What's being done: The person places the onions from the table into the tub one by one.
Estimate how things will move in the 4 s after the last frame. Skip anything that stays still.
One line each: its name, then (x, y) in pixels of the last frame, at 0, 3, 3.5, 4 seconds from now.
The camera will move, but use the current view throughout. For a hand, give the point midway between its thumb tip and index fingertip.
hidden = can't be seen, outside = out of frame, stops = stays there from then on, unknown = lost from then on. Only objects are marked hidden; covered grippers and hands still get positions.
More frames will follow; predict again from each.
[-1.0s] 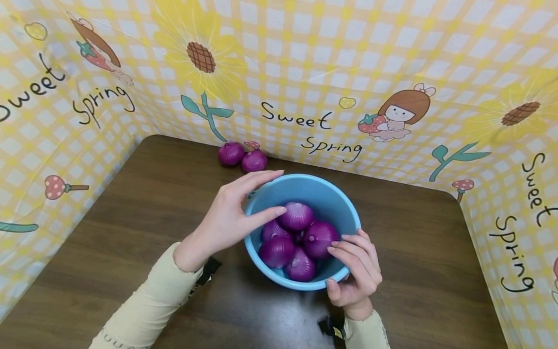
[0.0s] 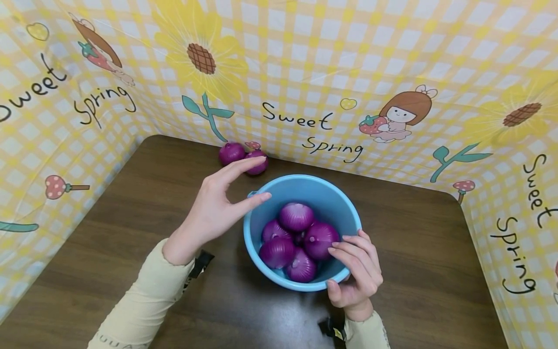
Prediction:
left hand: (257, 179) (246, 150) (251, 155) (252, 156)

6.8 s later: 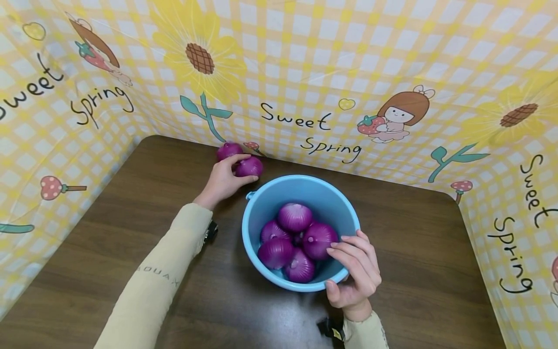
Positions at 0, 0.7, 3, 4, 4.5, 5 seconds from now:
purple onion: (249, 169) (247, 171) (242, 171) (237, 166) (237, 164) (238, 161)
left hand: (245, 166) (239, 167) (234, 169) (229, 164) (229, 163) (231, 160)

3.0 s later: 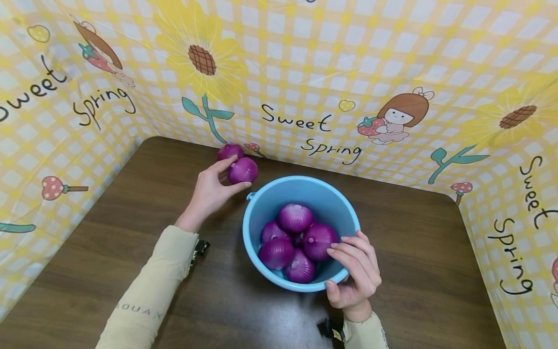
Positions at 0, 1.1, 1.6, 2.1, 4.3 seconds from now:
purple onion: (243, 172) (238, 166) (238, 165) (239, 162) (273, 193)
left hand: (235, 170) (230, 165) (230, 163) (232, 160) (264, 196)

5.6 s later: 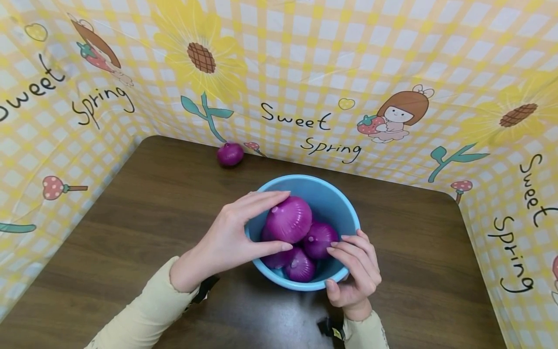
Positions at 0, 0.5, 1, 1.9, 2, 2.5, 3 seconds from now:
purple onion: (289, 220) (301, 253) stops
left hand: (280, 223) (285, 230) (282, 225) (274, 208) (273, 205) (269, 195) (255, 181)

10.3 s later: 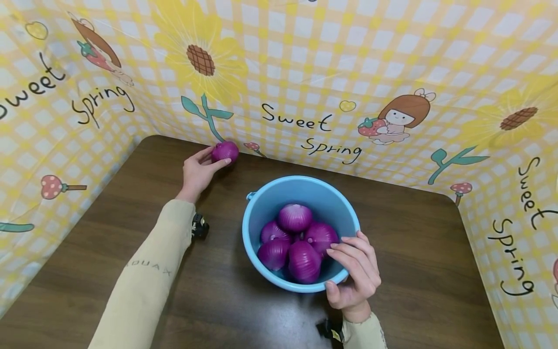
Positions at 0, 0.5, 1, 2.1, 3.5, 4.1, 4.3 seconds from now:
purple onion: (225, 152) (227, 156) (229, 158) (234, 164) (237, 170) (242, 175) (243, 176)
left hand: (213, 153) (214, 156) (216, 157) (221, 164) (222, 172) (227, 177) (227, 178)

